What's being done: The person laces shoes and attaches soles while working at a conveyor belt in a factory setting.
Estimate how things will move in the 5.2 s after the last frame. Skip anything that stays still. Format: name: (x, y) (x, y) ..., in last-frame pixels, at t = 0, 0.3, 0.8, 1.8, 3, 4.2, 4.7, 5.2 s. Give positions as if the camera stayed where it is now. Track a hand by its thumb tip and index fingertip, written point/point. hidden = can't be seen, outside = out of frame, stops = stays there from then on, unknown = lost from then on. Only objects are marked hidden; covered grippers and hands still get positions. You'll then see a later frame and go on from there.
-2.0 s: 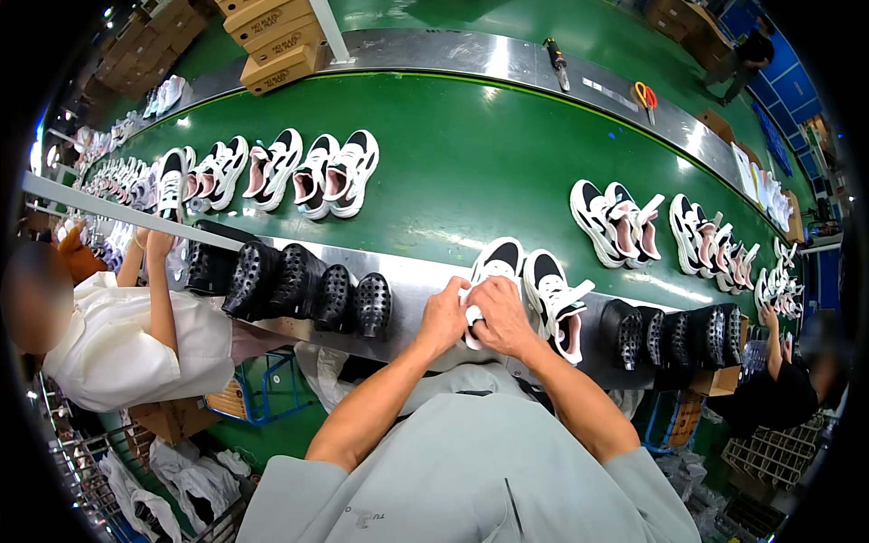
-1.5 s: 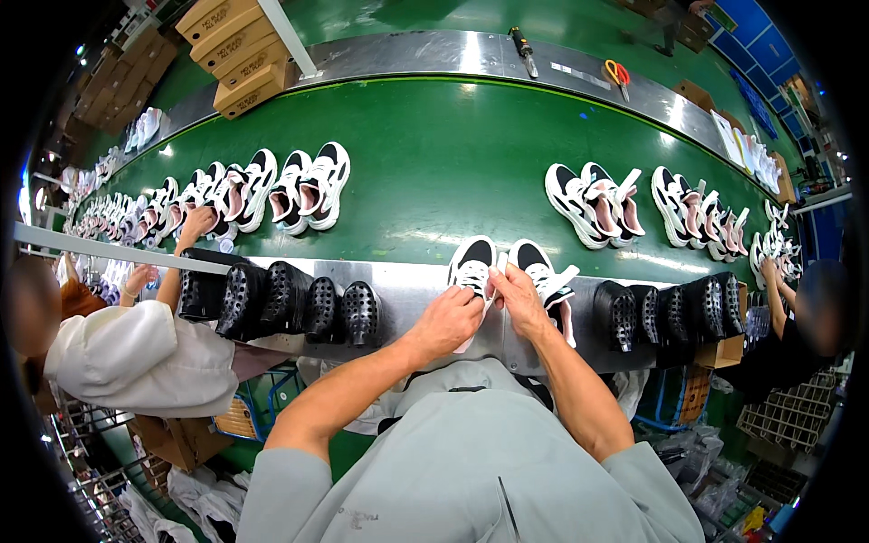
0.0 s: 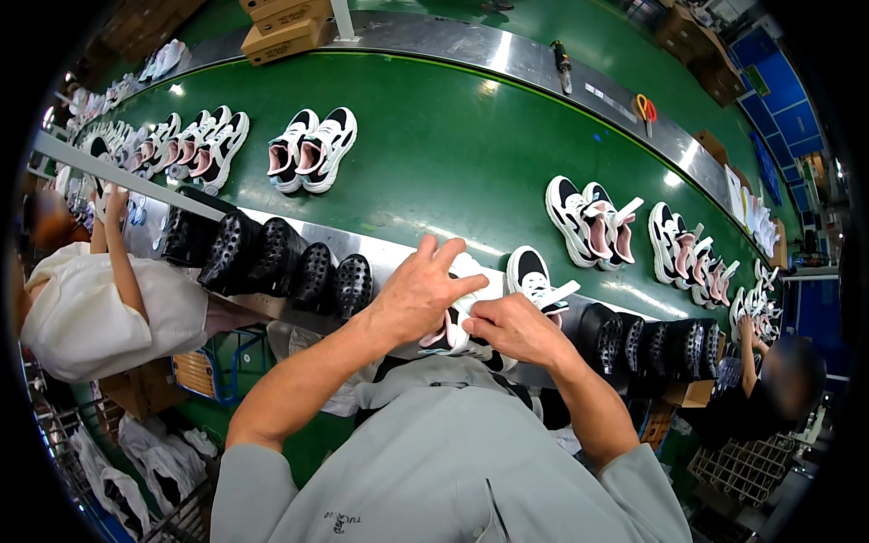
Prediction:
white and black sneaker: (458, 301) (456, 301) (459, 287) (459, 287) (459, 287) (459, 287) (441, 270) (374, 154)
white and black sneaker: (534, 289) (535, 295) (523, 296) (501, 291) (498, 303) (504, 293) (479, 268) (417, 169)
white and black sneaker: (607, 225) (607, 225) (607, 225) (607, 225) (607, 225) (607, 225) (607, 225) (593, 214)
left hand: (438, 297)/(484, 278) (413, 311)/(412, 289) (481, 332)/(481, 322) (482, 324)/(490, 317) (477, 319)/(470, 321) (483, 322)/(482, 314) (467, 339)/(476, 318) (408, 216)/(404, 192)
right hand: (467, 322)/(483, 328) (521, 325)/(533, 331) (508, 325)/(534, 308) (492, 325)/(493, 332) (511, 301)/(517, 312) (503, 323)/(512, 319) (499, 305)/(512, 284) (562, 254)/(569, 240)

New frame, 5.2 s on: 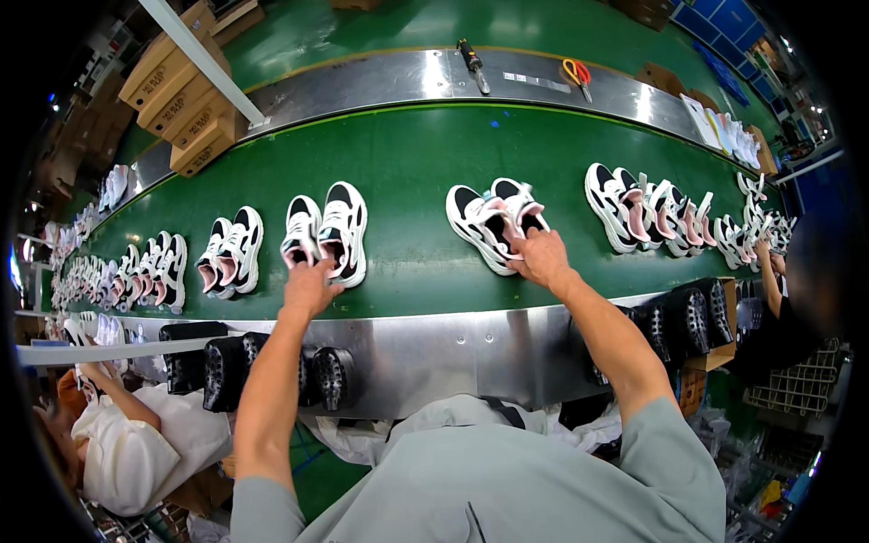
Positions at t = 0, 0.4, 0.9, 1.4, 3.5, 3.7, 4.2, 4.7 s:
white and black sneaker: (301, 233) (283, 248) stops
white and black sneaker: (344, 233) (320, 239) stops
white and black sneaker: (482, 229) (437, 301) (426, 297) (419, 299) (447, 333) (448, 334) (459, 316) (466, 331)
white and black sneaker: (521, 214) (484, 299) (469, 326) (485, 326) (515, 324) stops
black perforated shoe insert: (288, 372) (288, 372) (288, 372) (288, 372) (293, 375) (377, 365) (468, 387) (484, 353)
left hand: (341, 285)/(331, 263) (432, 308)/(414, 250) (471, 323)/(457, 313) (489, 320)/(469, 320) (316, 394)/(291, 388) (375, 402)/(345, 387) (463, 337)/(458, 338) (482, 310)/(468, 318)
right hand: (509, 266)/(513, 248) (452, 339)/(459, 331) (626, 362)/(649, 360) (615, 379)/(632, 376) (456, 383)/(473, 385) (396, 373)/(396, 358) (470, 413)/(502, 382) (479, 365)/(501, 362)

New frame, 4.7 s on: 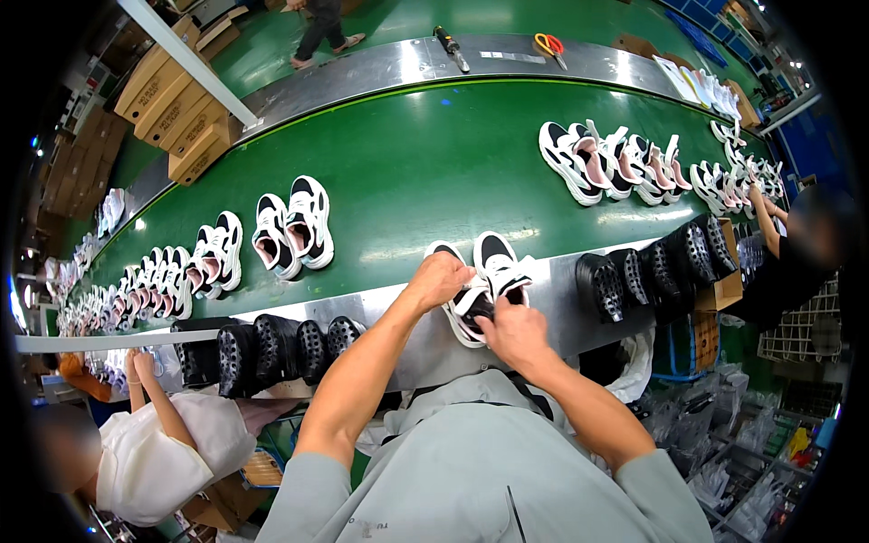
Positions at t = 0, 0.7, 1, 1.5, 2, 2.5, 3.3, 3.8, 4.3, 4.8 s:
white and black sneaker: (459, 295) (457, 293) (455, 292) (445, 292) (449, 293) (440, 296) (443, 305) (453, 322) (443, 322) (443, 316)
left hand: (472, 271)/(460, 283) (451, 304)/(442, 282) (442, 314)/(441, 288) (451, 313)/(436, 291) (437, 316)/(442, 297) (452, 331)/(454, 321) (433, 342)/(420, 324) (415, 336)/(417, 298) (426, 343)/(440, 306) (423, 360)/(411, 337)
right hand: (477, 326)/(499, 321) (476, 307)/(486, 291) (473, 312)/(464, 284) (459, 307)/(438, 289) (476, 294)/(475, 293) (468, 293)/(468, 294) (472, 333)/(467, 323) (468, 336)/(482, 338) (456, 345)/(476, 342) (547, 305)/(558, 293)

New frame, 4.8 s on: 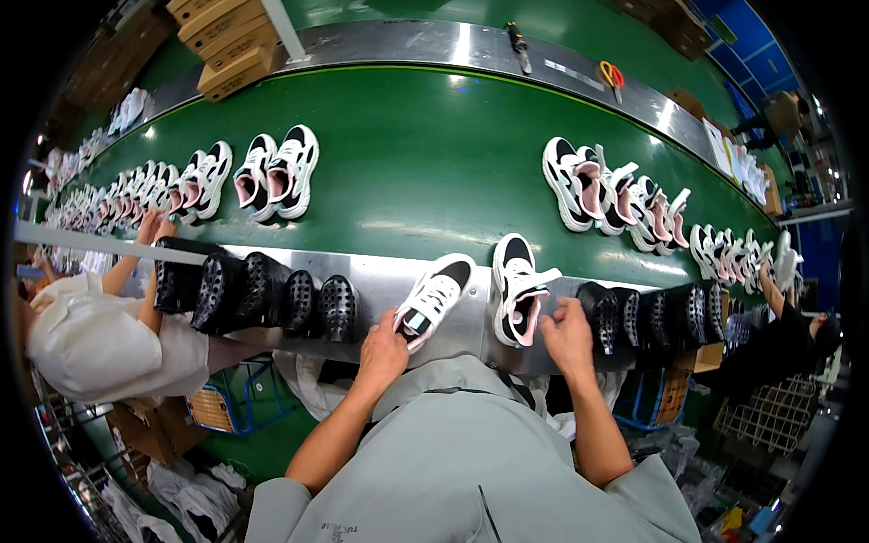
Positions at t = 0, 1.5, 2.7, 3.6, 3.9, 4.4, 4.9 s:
white and black sneaker: (433, 300) (434, 291) (434, 291) (430, 284) (426, 266) (328, 194) (328, 194)
white and black sneaker: (516, 289) (498, 277) (491, 287) (474, 285) (465, 271) (388, 179) (371, 179)
left hand: (402, 339)/(395, 312) (481, 321)/(477, 309) (477, 293)/(476, 302) (433, 355)/(448, 338) (461, 324)/(455, 308) (419, 234)/(418, 213) (548, 274)/(560, 254)
right hand: (538, 318)/(551, 309) (473, 315)/(477, 318) (489, 297)/(492, 307) (479, 315)/(488, 311) (503, 321)/(510, 307) (600, 354)/(623, 351) (604, 350)/(633, 341)

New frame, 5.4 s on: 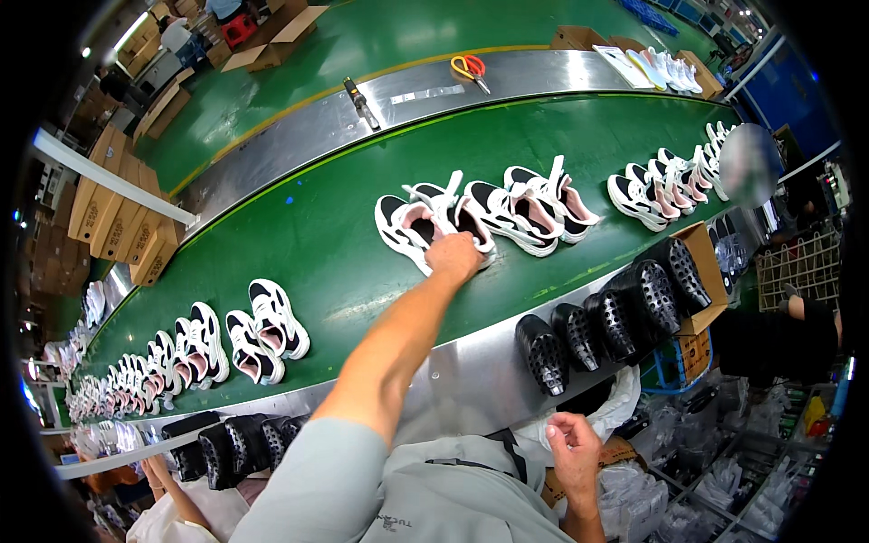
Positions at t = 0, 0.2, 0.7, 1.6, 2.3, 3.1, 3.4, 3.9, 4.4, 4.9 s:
white and black sneaker: (411, 236) (405, 233) (369, 373) (368, 391) (368, 391) (371, 379) (398, 371) (404, 368) stops
white and black sneaker: (459, 221) (459, 234) (405, 372) (427, 370) (430, 382) (451, 359) (443, 357) (420, 383) (411, 412) (411, 412)
black perforated shoe insert: (614, 324) (614, 324) (614, 324) (619, 322) (459, 399) hidden hidden hidden hidden hidden
black perforated shoe insert: (239, 455) (239, 455) (239, 455) (239, 455) (239, 455) (239, 455) (239, 455) (237, 452) (344, 456) (413, 454)
left hand: (482, 257)/(464, 247) (465, 258)/(447, 251) (428, 412)/(419, 386) (409, 356)/(403, 347) (443, 388)/(439, 379) (436, 422)/(411, 400) (436, 426)/(419, 407) (258, 459)/(239, 460) (354, 449)/(331, 422) (406, 398)/(400, 389)
right hand: (550, 429)/(556, 417) (544, 415)/(548, 407) (446, 407)/(442, 378) (619, 348)/(642, 340) (467, 406)/(485, 405) (469, 372)/(480, 355) (462, 371)/(477, 351) (442, 418)/(452, 414) (373, 442)/(375, 433) (426, 464)/(456, 443)

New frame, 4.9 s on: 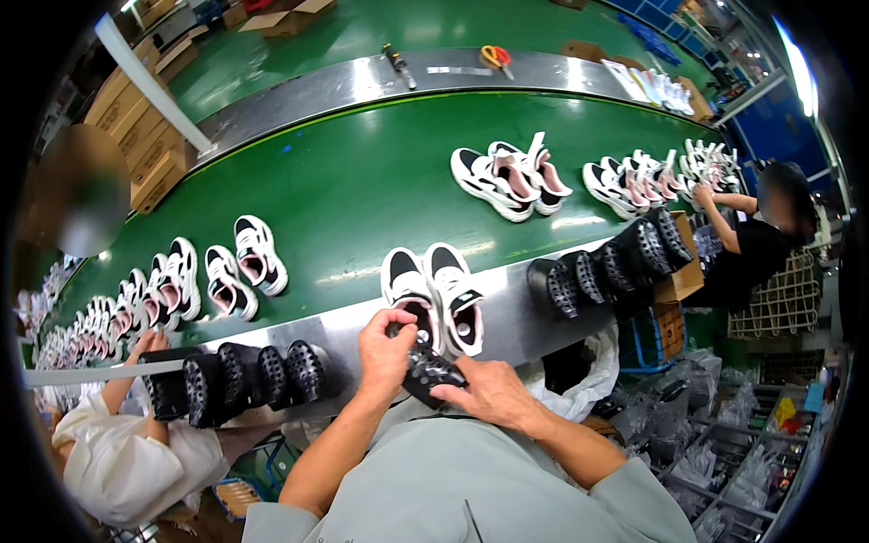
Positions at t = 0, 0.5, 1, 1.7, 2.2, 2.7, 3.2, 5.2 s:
white and black sneaker: (410, 296) (408, 301) (410, 308) (409, 307) (404, 306) (396, 313) (432, 326) (383, 315)
white and black sneaker: (455, 297) (455, 297) (455, 297) (455, 297) (455, 297) (455, 297) (455, 297) (479, 276)
black perforated shoe insert: (429, 372) (430, 319) hidden hidden hidden hidden hidden hidden
left hand: (413, 325)/(407, 317) (417, 313)/(417, 309) (409, 314)/(411, 301) (389, 331)/(380, 302) (403, 335)/(402, 326) (405, 358)/(399, 333) (407, 359)/(403, 334) (439, 315)/(433, 304)
right hand: (437, 390)/(463, 373) (430, 336)/(445, 321) (426, 331)/(428, 310) (417, 336)/(403, 329) (431, 276)/(424, 289) (426, 323)/(405, 305) (430, 339)/(432, 337) (452, 311)/(448, 298)

